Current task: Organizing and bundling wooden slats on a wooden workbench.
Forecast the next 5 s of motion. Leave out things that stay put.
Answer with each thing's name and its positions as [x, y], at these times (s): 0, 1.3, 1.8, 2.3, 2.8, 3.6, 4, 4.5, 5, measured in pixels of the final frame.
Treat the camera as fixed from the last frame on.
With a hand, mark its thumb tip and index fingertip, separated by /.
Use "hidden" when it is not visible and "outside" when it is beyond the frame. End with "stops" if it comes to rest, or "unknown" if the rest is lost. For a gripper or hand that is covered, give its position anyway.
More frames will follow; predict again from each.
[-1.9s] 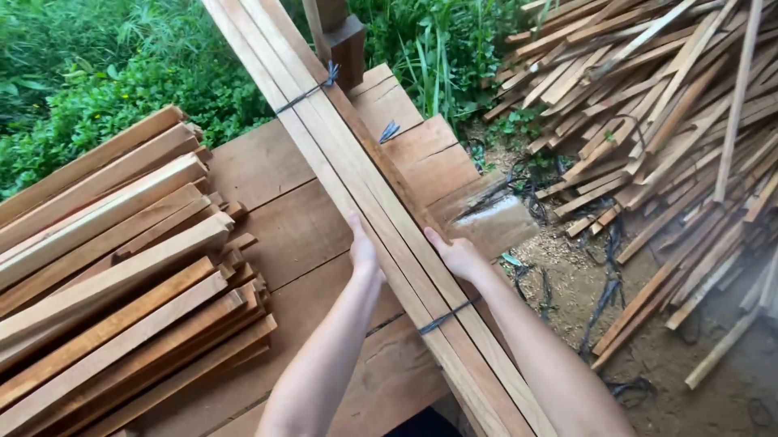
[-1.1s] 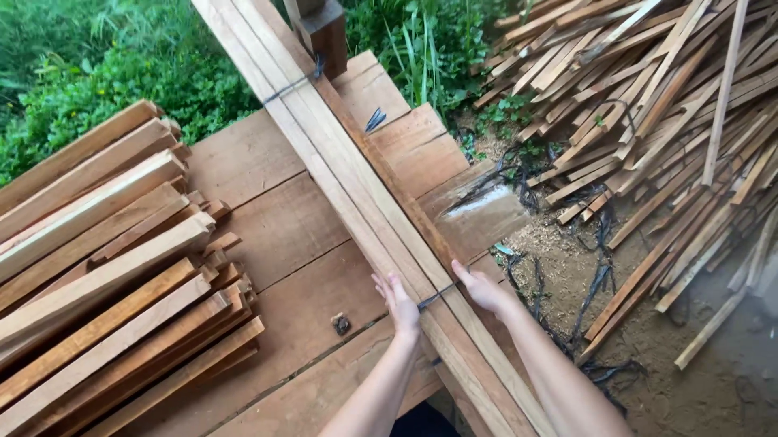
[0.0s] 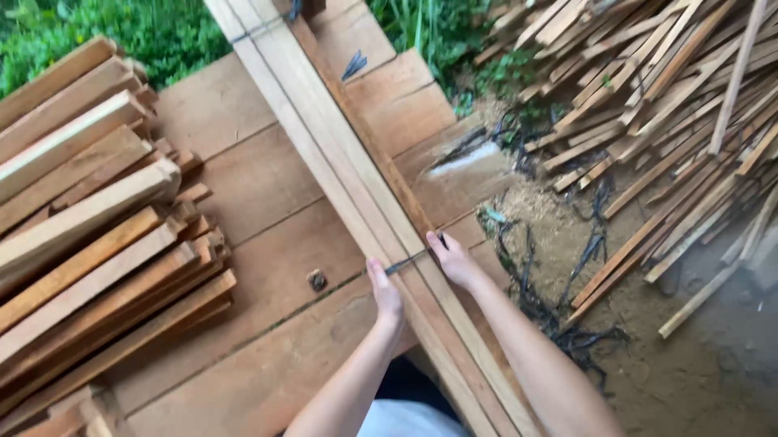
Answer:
tied bundle of wooden slats: [337, 140] [339, 157] [114, 183] stops
orange wooden slat: [55, 279] [55, 279] [55, 279] [55, 279] [55, 279] [55, 279] [55, 279] [55, 279] [103, 311]
left hand: [375, 262]/[371, 259] [400, 323]/[424, 316] [388, 325]/[374, 304] outside outside outside outside outside outside
right hand: [427, 233]/[424, 239] [482, 293]/[473, 291] [494, 299]/[494, 280] [336, 410]/[332, 386] outside outside outside outside outside

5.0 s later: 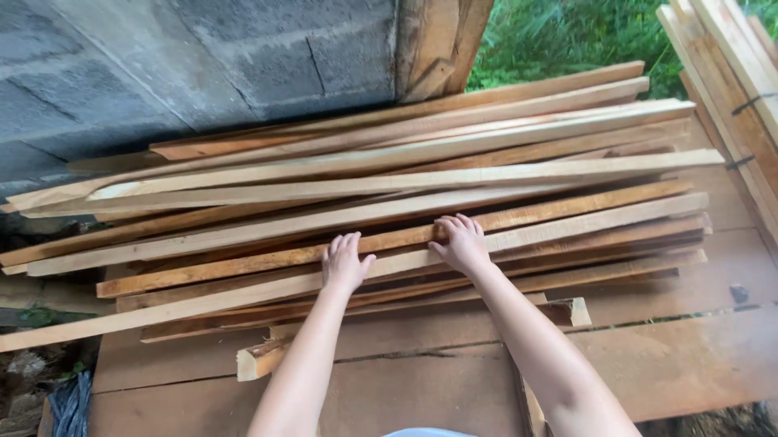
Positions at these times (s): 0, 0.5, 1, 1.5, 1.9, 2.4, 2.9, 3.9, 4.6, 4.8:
orange wooden slat: [399, 238] [397, 248] [409, 358] [402, 350] [395, 345] [399, 391] [401, 409] [400, 418] [404, 425] [404, 425]
left hand: [372, 257]/[360, 234] [358, 271]/[350, 250] [363, 392]/[362, 372] [374, 370]/[373, 348] [371, 363]/[369, 342] [377, 417]/[369, 396] [372, 434]/[366, 414] [375, 436]/[371, 426] [344, 286]/[336, 262] [339, 281]/[336, 262]
right hand: [432, 246]/[437, 223] [443, 263]/[449, 236] [450, 390]/[453, 362] [426, 365]/[426, 341] [423, 356]/[423, 334] [421, 417]/[422, 392] [427, 433]/[428, 409] [428, 432]/[446, 416] [439, 273]/[443, 240] [445, 257]/[443, 236]

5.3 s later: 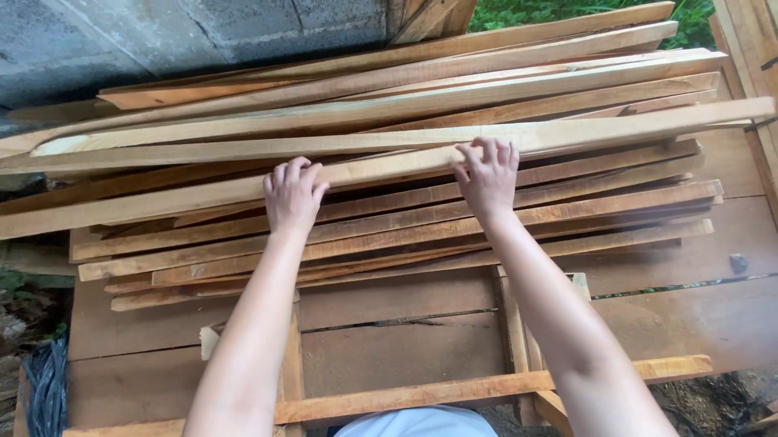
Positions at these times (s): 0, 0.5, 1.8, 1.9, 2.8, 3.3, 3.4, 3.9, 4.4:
long pale wooden slat: [371, 170] [348, 170] stops
reddish-brown wooden slat: [389, 202] [389, 209] [392, 274] [399, 298] [387, 339] [388, 325] [386, 324] [388, 334] [384, 356]
left hand: [326, 187]/[317, 168] [365, 237]/[347, 203] [333, 290]/[333, 263] [338, 316]/[338, 288] [341, 353]/[342, 330] [349, 335]/[349, 314] [347, 335]/[346, 315] [355, 344]/[347, 326] [351, 362]/[345, 344]
right hand: [452, 161]/[458, 144] [426, 223]/[442, 185] [465, 279]/[472, 240] [464, 303]/[468, 266] [434, 347]/[433, 323] [430, 334]/[429, 312] [427, 333]/[427, 311] [430, 342]/[429, 319] [424, 360]/[427, 339]

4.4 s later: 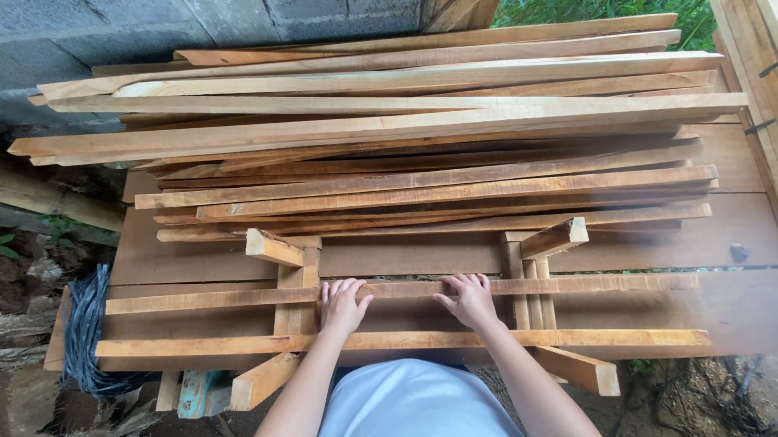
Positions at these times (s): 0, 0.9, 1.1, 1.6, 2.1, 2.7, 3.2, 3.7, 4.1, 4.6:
reddish-brown wooden slat: [401, 290] [401, 324] stops
left hand: [370, 298]/[365, 284] [388, 345]/[380, 316] [390, 344]/[380, 318] [391, 346]/[380, 313] [393, 342]/[383, 319] [390, 344]/[380, 322] [390, 342]/[376, 315] [391, 351]/[374, 315] [390, 348]/[373, 322] [377, 201]/[365, 172]
right hand: [436, 297]/[440, 281] [409, 327]/[417, 317] [407, 327]/[418, 318] [408, 331]/[414, 311] [404, 329]/[419, 320] [403, 333]/[418, 319] [404, 326]/[414, 307] [411, 350]/[413, 312] [409, 328]/[413, 306] [447, 193]/[456, 156]

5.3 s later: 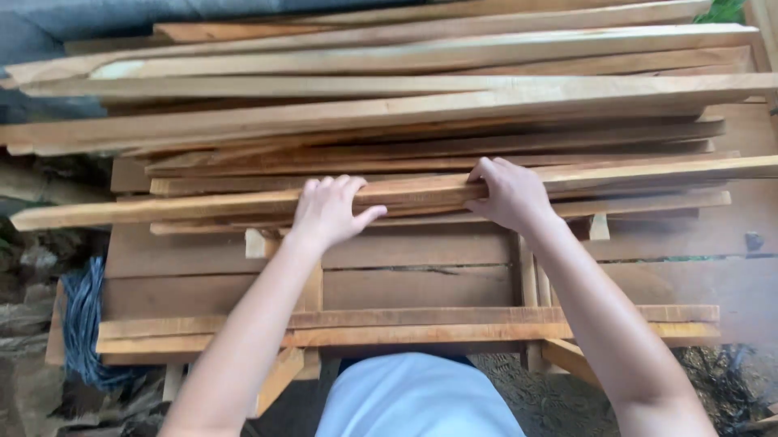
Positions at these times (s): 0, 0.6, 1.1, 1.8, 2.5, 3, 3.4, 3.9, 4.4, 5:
orange wooden slat: [407, 334] [407, 334] [407, 334] [407, 334] [407, 334] [407, 334] [407, 334] [407, 334] [407, 334] [401, 308]
reddish-brown wooden slat: [407, 317] [407, 317] [407, 317] [407, 317] [407, 317] [407, 317] [407, 317] [407, 317] [407, 317] [402, 293]
tan and brown wooden slat: [413, 191] [412, 279] [401, 268] [405, 302] [409, 305] [406, 308] [406, 312] [406, 310] [407, 309] [407, 279]
left hand: [376, 210]/[363, 186] [372, 295]/[364, 272] [365, 281]/[364, 263] [391, 350]/[396, 321] [391, 350]/[395, 323] [391, 350]/[395, 323] [397, 350]/[384, 303] [377, 332]/[387, 304] [380, 345]/[388, 307] [383, 320]/[388, 275]
right hand: [470, 208]/[476, 177] [463, 299]/[463, 268] [426, 282]/[427, 260] [408, 305]/[418, 292] [407, 315]/[425, 297] [404, 309]/[421, 302] [403, 323]/[423, 306] [403, 320]/[421, 301] [407, 320]/[418, 298] [418, 327]/[417, 264]

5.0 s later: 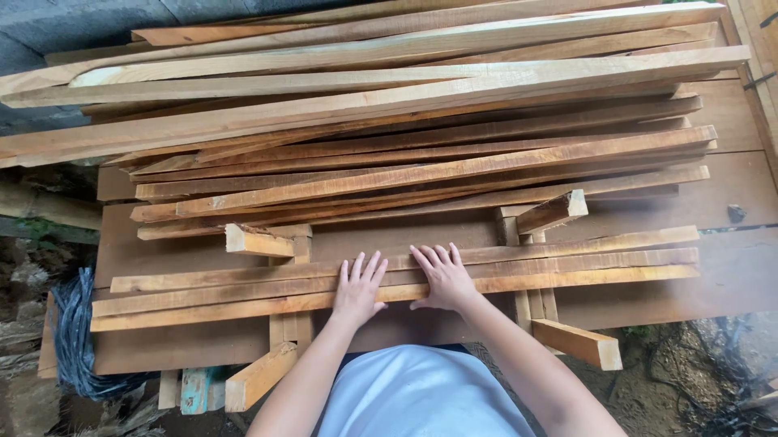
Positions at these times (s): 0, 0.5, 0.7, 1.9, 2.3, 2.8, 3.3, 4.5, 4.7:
tan and brown wooden slat: [402, 262] [402, 284] [397, 322] [413, 324] stops
left hand: [381, 307]/[384, 262] [375, 302]/[366, 289] [375, 333]/[368, 321] [384, 306]/[370, 282] [393, 328]/[372, 301] [395, 337]/[385, 304] [397, 330]/[396, 315] [402, 333]/[401, 296] [403, 331]/[378, 279]
right hand: [416, 310]/[412, 248] [422, 301]/[431, 286] [420, 330]/[426, 315] [433, 302]/[441, 277] [428, 312]/[443, 296] [413, 303]/[424, 290] [418, 289]/[424, 282] [412, 298]/[429, 286] [410, 297]/[430, 286]

